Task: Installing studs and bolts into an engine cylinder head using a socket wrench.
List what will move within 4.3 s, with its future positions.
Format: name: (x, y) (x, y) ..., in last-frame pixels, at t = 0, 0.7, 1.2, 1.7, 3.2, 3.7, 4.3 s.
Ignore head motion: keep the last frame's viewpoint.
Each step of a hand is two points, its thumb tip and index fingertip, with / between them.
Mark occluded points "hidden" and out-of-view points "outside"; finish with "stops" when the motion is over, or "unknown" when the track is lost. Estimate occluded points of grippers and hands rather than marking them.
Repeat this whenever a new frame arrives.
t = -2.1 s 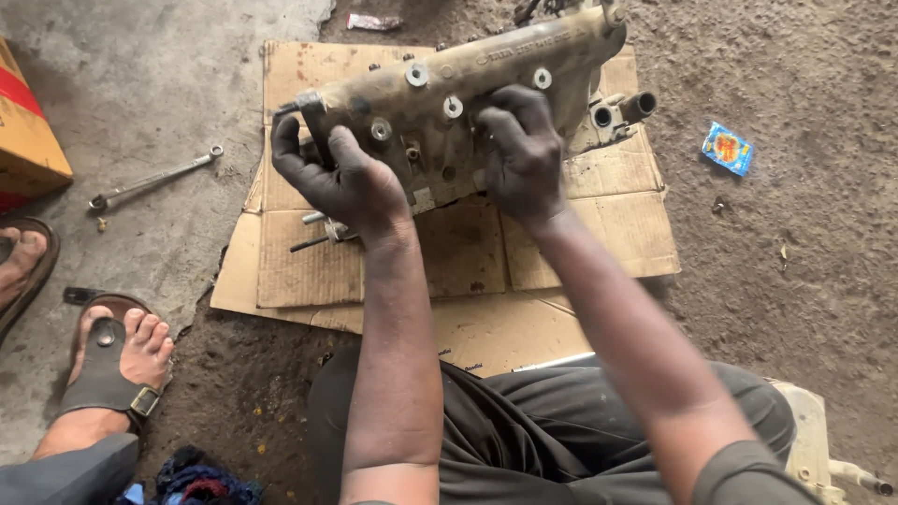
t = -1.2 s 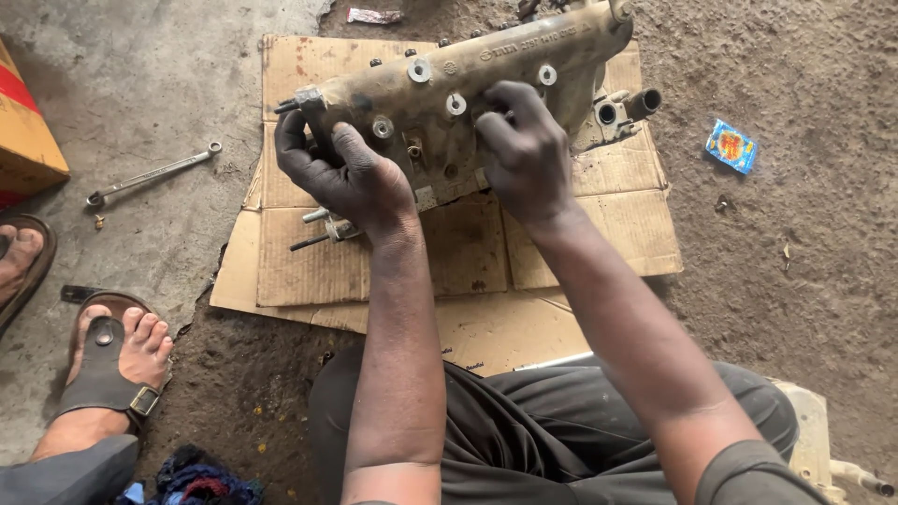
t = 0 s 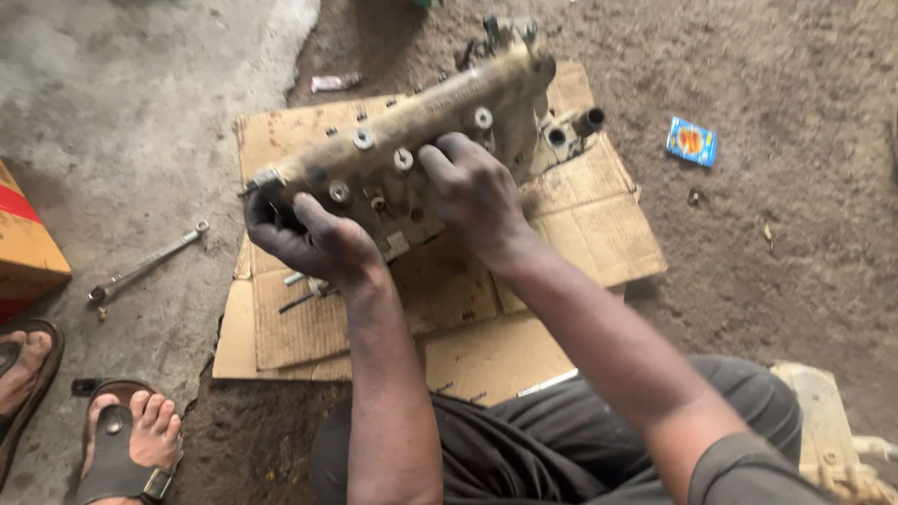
L-shaped steel hex key: hidden hidden hidden (434, 184) (438, 173) (452, 142) (453, 174)
left hand: (301, 204)/(262, 188) (307, 207)/(268, 205) (305, 208)/(268, 207) (306, 207)/(270, 205) (302, 203)/(266, 197) stops
right hand: (429, 165)/(428, 158) (440, 180)/(453, 152) (446, 139)/(434, 164) (421, 186)/(429, 170) (432, 178)/(444, 165) (439, 173)/(438, 162) (448, 169)/(442, 156)

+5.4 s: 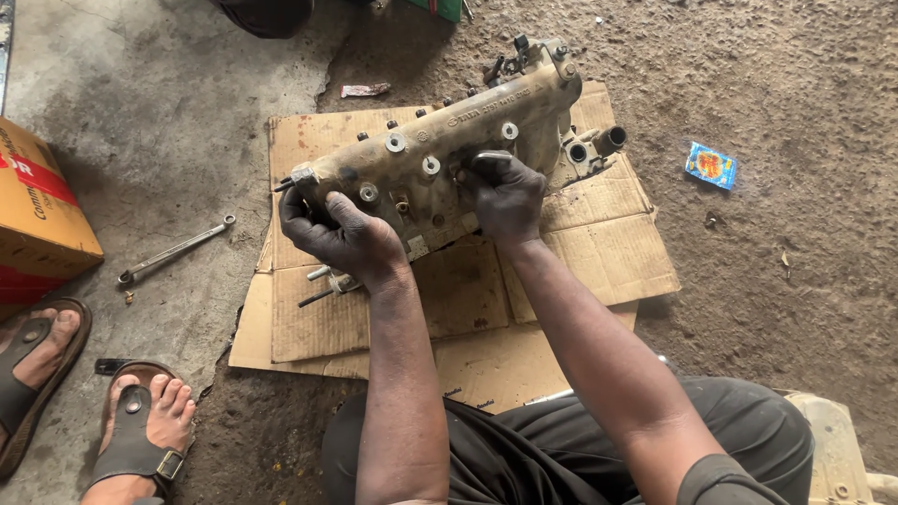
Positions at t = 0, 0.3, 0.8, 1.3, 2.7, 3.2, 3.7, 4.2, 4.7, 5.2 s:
L-shaped steel hex key: (488, 156) (472, 147) (474, 154) (524, 182) (611, 282) (608, 276) (608, 280) (601, 275) (569, 277) (543, 297)
short socket-head bolt: hidden hidden hidden hidden hidden hidden hidden (216, 477) (289, 477) hidden
left hand: (332, 198)/(296, 187) (331, 198)/(296, 186) (336, 195)/(293, 187) (441, 171)/(429, 183) (449, 183)/(405, 145) (454, 180)/(423, 153) (456, 179)/(437, 167) (243, 454)/(229, 453) (296, 473)/(286, 466) (315, 448)/(311, 442)
right hand: (467, 170)/(467, 162) (458, 180)/(461, 161) (465, 177)/(467, 165) (526, 193)/(530, 182) (600, 306)/(597, 296) (598, 301)/(596, 290) (597, 305)/(596, 295) (582, 308)/(580, 299) (558, 308)/(558, 304) (547, 325)/(544, 317)

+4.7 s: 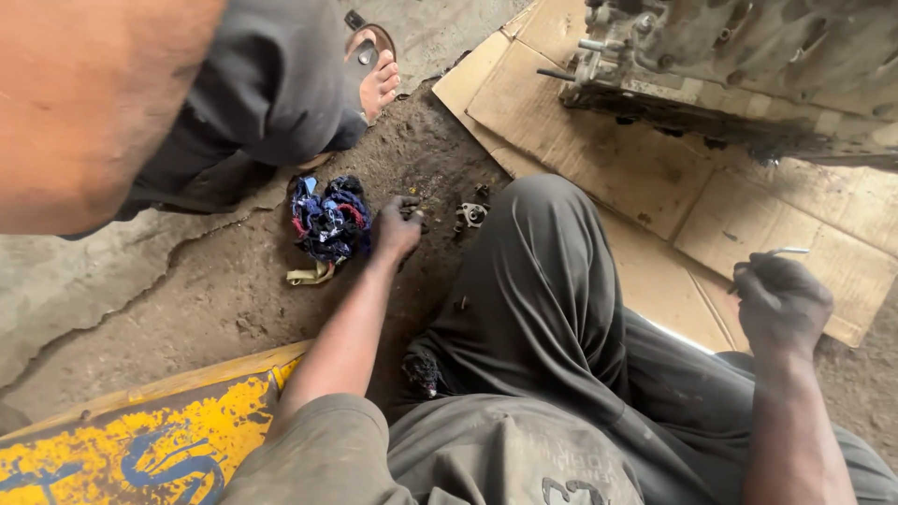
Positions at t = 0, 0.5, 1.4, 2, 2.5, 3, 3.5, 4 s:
L-shaped steel hex key: (786, 251) (732, 254) (747, 261) (749, 265) (753, 279) (825, 185) (821, 98) (787, 86)
left hand: (419, 211)/(416, 203) (441, 211)/(439, 206) (726, 125)/(724, 105) (750, 113)/(767, 99) (759, 113)/(766, 102) (727, 120)/(742, 97) (732, 109)/(743, 97) (763, 104)/(761, 98)
right hand: (742, 269)/(744, 267) (708, 279)/(711, 272) (739, 269)/(746, 267) (744, 275)/(753, 274) (755, 284)/(761, 281) (806, 193)/(810, 198) (808, 101)/(822, 107) (801, 93)/(798, 95)

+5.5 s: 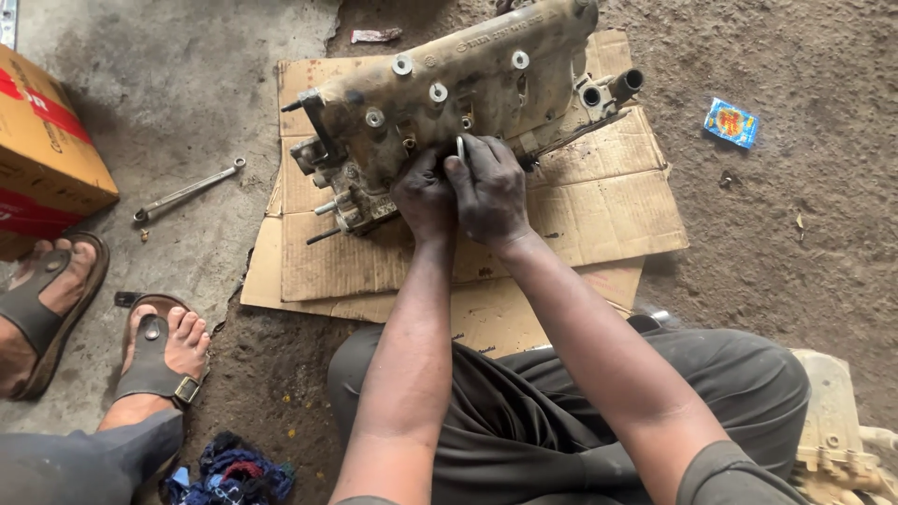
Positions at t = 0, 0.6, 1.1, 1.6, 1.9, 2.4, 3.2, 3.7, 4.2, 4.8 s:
L-shaped steel hex key: (460, 147) (455, 124) (440, 150) (464, 142) (465, 136) (459, 146) (450, 164) (459, 149) (468, 134) (456, 155)
right hand: (451, 155)/(459, 135) (444, 140)/(456, 139) (434, 159)/(438, 138) (461, 144)/(474, 117) (467, 124)/(455, 126) (447, 153)/(437, 147) (450, 152)/(444, 149) (437, 119)/(439, 126) (469, 125)/(468, 112) (449, 147)/(457, 113)

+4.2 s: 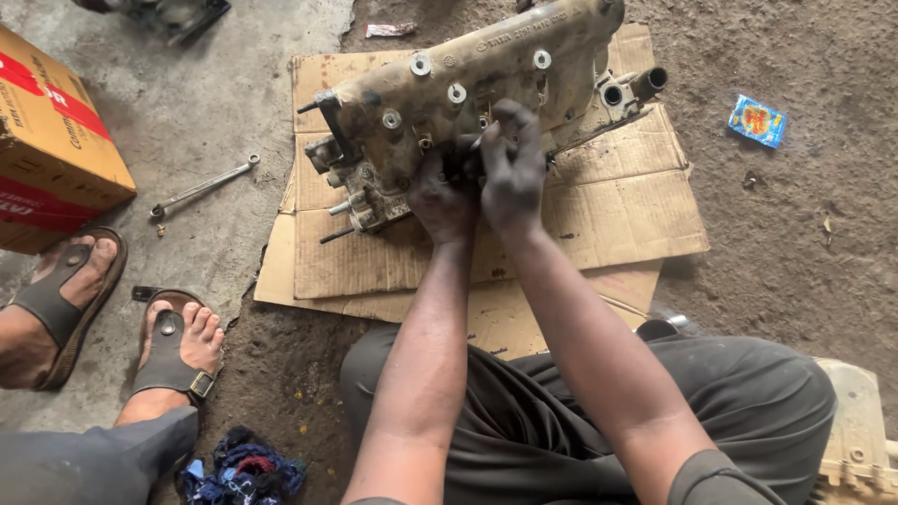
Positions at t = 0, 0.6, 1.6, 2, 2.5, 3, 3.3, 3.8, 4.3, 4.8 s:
L-shaped steel hex key: (485, 136) (473, 158) (467, 159) (474, 155) (463, 159) (452, 139) (459, 148) (443, 126) (472, 165) (483, 181)
left hand: (467, 145)/(458, 142) (457, 164)/(449, 145) (458, 157)/(454, 140) (476, 151)/(466, 131) (483, 149)/(476, 132) (478, 149)/(475, 136) (479, 144)/(471, 135) (482, 143)/(468, 141) (456, 155)/(459, 148) (461, 164)/(468, 148)
right hand: (486, 127)/(485, 113) (466, 150)/(474, 115) (595, 324)/(590, 291) (569, 310)/(566, 275) (570, 312)/(564, 276) stops

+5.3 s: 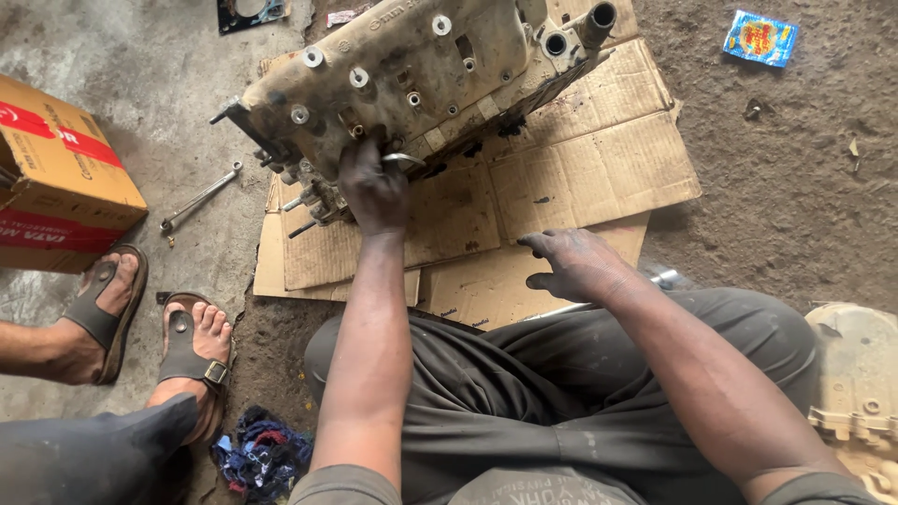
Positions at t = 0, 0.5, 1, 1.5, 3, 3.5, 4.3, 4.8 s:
L-shaped steel hex key: (401, 159) (184, 315) (293, 379) (289, 377) (495, 282) (488, 278) (496, 312) (291, 279)
short socket-head bolt: hidden hidden (311, 381) hidden (525, 276) (520, 277) (512, 321) hidden
left hand: (386, 140)/(389, 129) (237, 297)/(224, 281) (329, 382)/(314, 374) (292, 385)/(279, 377) (509, 304)/(503, 287) (503, 305)/(501, 291) (504, 329)/(501, 313) (303, 305)/(297, 300)
right hand: (530, 283)/(525, 239) (520, 277)/(513, 236) (520, 287)/(510, 243) (533, 278)/(527, 237) (539, 283)/(519, 270) (546, 292)/(517, 280) (517, 324)/(510, 311) (508, 289)/(513, 278)

